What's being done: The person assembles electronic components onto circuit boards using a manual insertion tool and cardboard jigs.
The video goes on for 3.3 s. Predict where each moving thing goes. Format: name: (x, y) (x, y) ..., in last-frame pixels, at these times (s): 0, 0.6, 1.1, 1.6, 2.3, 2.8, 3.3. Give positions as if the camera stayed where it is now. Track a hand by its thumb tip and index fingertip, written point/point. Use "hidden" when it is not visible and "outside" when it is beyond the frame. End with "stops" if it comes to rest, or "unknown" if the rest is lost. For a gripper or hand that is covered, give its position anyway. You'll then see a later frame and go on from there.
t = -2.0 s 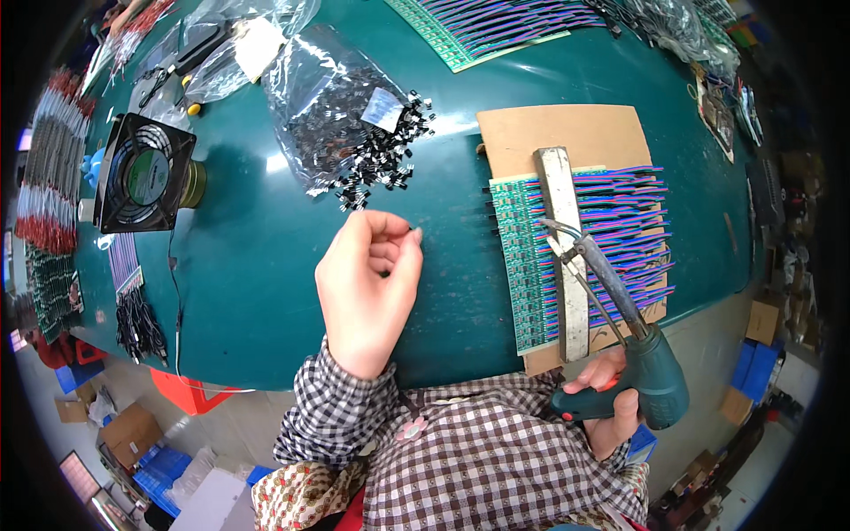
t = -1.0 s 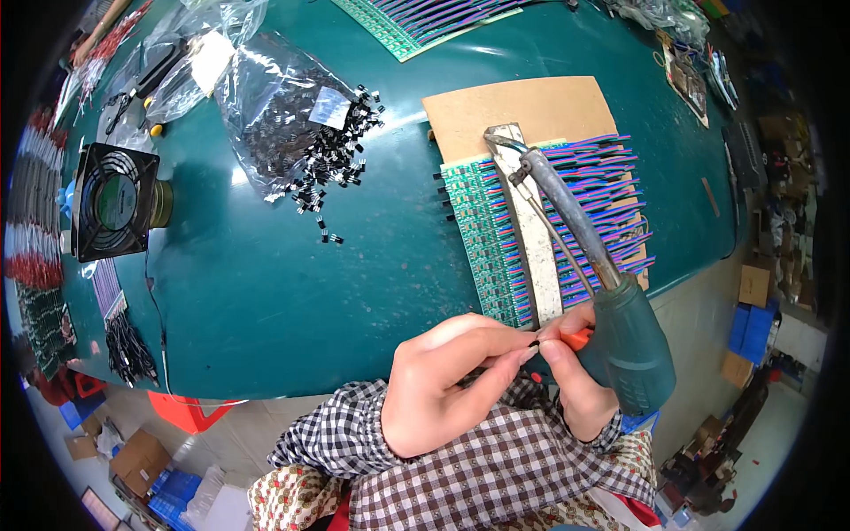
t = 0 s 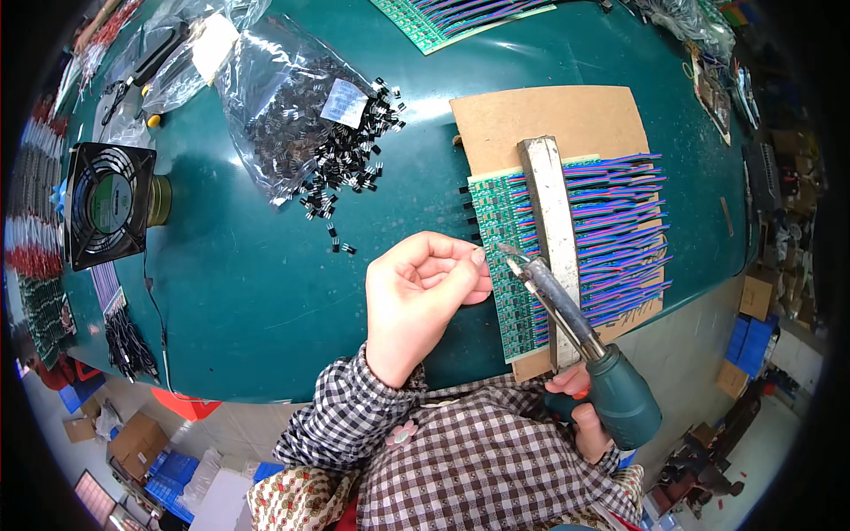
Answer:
green soldering gun: (604, 366) (598, 361) (599, 365) (608, 367) (632, 354) (650, 333) (635, 328)
right hand: (567, 409)/(576, 373) (555, 404)/(567, 380) (557, 406)/(571, 376) (579, 408)/(569, 393) (607, 402)/(599, 357) (627, 382)/(613, 334) (563, 375)/(587, 347)

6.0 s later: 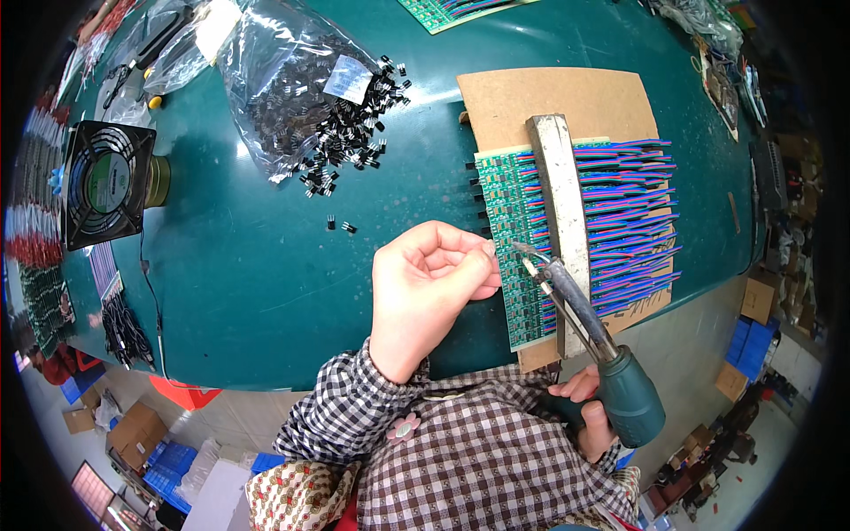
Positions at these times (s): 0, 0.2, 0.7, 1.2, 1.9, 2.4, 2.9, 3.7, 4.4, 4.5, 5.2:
green soldering gun: (616, 366) (621, 362) (640, 343) (654, 341) (641, 335) (639, 364) (607, 369) (602, 369) (606, 372) (609, 372) (638, 361)
small black three-pin component: (349, 228) (349, 228) (351, 225) (431, 279) (555, 361) hidden hidden hidden hidden hidden (490, 262)
left hand: (485, 244)/(485, 248) (483, 244)/(483, 247) (349, 235)/(336, 230) (359, 241)/(352, 238) (530, 370)/(541, 350) (487, 261)/(486, 258) (487, 257)/(488, 259) (486, 256)/(488, 260) (485, 256)/(487, 260) (483, 256)/(487, 261) (330, 224)/(316, 218)
right hand: (590, 405)/(576, 394) (596, 404)/(578, 385) (617, 393)/(605, 356) (631, 393)/(616, 342) (570, 373)/(595, 355) (606, 405)/(602, 365) (570, 410)/(581, 378) (562, 405)/(578, 383) (566, 410)/(576, 382) (568, 411)/(577, 384) (613, 405)/(601, 377)

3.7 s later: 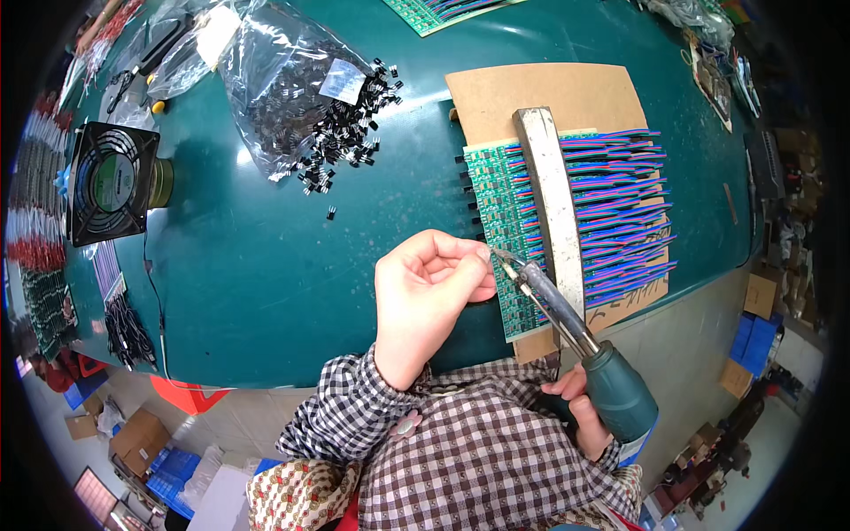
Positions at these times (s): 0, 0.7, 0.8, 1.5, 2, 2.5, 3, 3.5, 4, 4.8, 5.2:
green soldering gun: (600, 361) (604, 364) (607, 363) (636, 350) (646, 347) (656, 336) (663, 331) (660, 303) (669, 315) (654, 309) (665, 361)
small black three-pin component: (331, 214) (331, 214) (331, 214) (329, 210) (375, 205) (422, 202) (470, 250) (532, 315) (595, 339) (582, 366) hidden
left hand: (479, 248)/(482, 253) (478, 248)/(480, 252) (476, 248)/(481, 253) (328, 220)/(315, 215) (318, 221)/(311, 221) (357, 239)/(347, 228) (410, 206)/(401, 204) (505, 316)/(484, 285) (571, 354)/(573, 319) (560, 376)/(560, 357) (477, 272)/(477, 267)
right hand: (561, 398)/(577, 376) (564, 402)/(575, 374) (566, 404)/(575, 376) (612, 396)/(600, 369) (625, 394)/(609, 363) (637, 385)/(613, 346) (648, 380)/(628, 335) (583, 361)/(607, 314) (599, 346)/(623, 339) (599, 366)/(611, 339) (641, 407)/(629, 358)

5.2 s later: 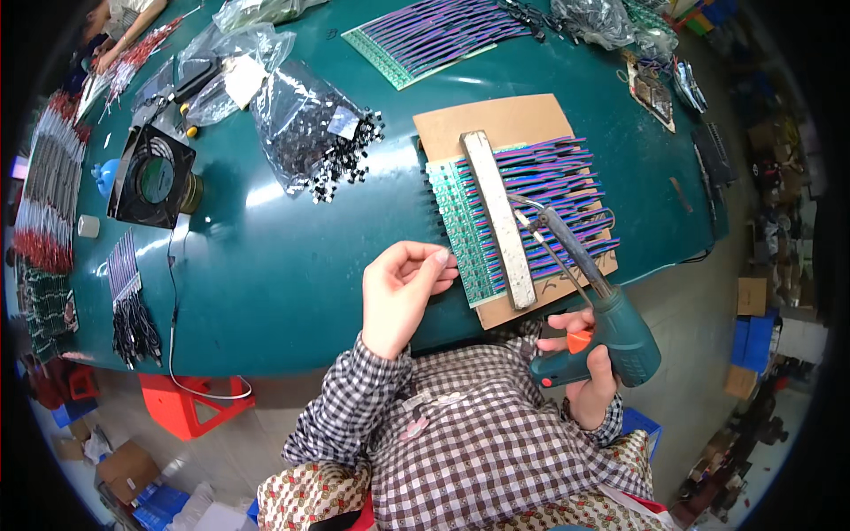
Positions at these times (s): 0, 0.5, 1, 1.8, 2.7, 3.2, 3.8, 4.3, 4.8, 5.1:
green soldering gun: (611, 307) (589, 324) (575, 337) (560, 339) (559, 346) (567, 339) (580, 321) (584, 327) (581, 277) (578, 289)
small black three-pin component: hidden hidden hidden hidden hidden hidden hidden hidden (481, 301) (516, 310)
right hand: (597, 348)/(580, 313) (576, 363)/(560, 333) (557, 370)/(548, 350) (528, 377)/(543, 344) (526, 383)/(540, 356) (539, 374)/(543, 354) (565, 355)/(550, 340) (569, 363)/(556, 337) (533, 334)/(542, 294) (520, 334)/(539, 303)

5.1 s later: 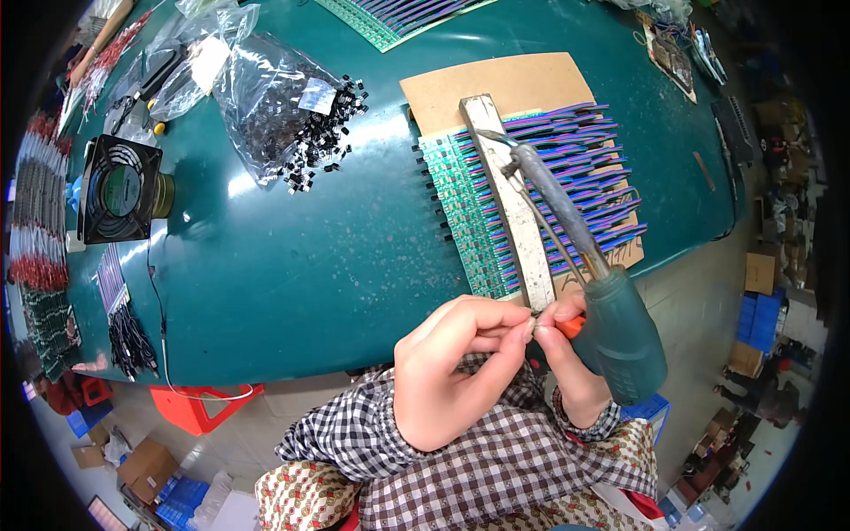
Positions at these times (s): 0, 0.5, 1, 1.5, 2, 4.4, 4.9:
green soldering gun: (607, 289) (618, 304) (587, 278) (588, 299) (622, 336) (579, 350) (584, 353)
small black three-pin component: (534, 316) (513, 329) (514, 318) (507, 331) hidden hidden hidden
left hand: (519, 334)/(518, 314) (486, 333)/(487, 314) (495, 326)/(502, 313) (493, 344)/(500, 326) (453, 260)/(454, 258) unknown
right hand: (538, 341)/(562, 307) (539, 350)/(560, 319) (524, 333)/(542, 304) (523, 337)/(541, 315) (578, 372)/(581, 345) (544, 390)/(555, 365) unknown

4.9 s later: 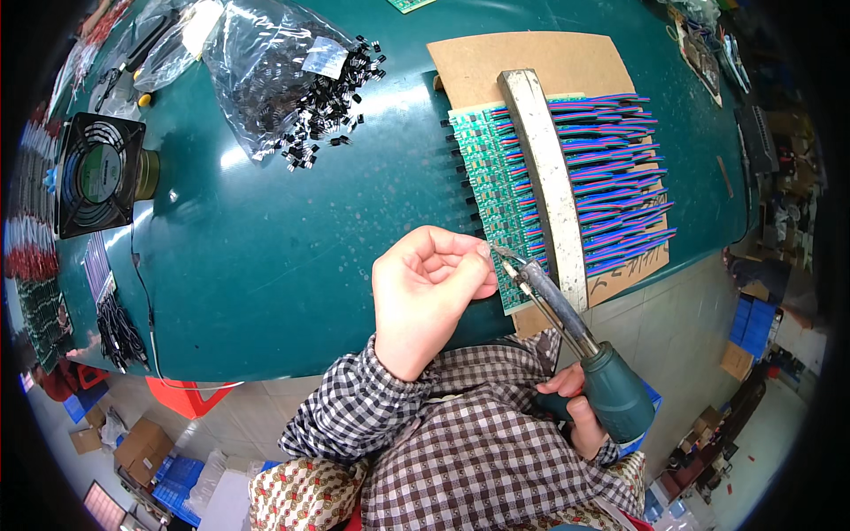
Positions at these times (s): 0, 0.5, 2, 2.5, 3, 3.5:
green soldering gun: (606, 360) (611, 364) (639, 290) (631, 315) (644, 341) (613, 369)
small black three-pin component: hidden hidden (554, 333) (552, 352) hidden hidden

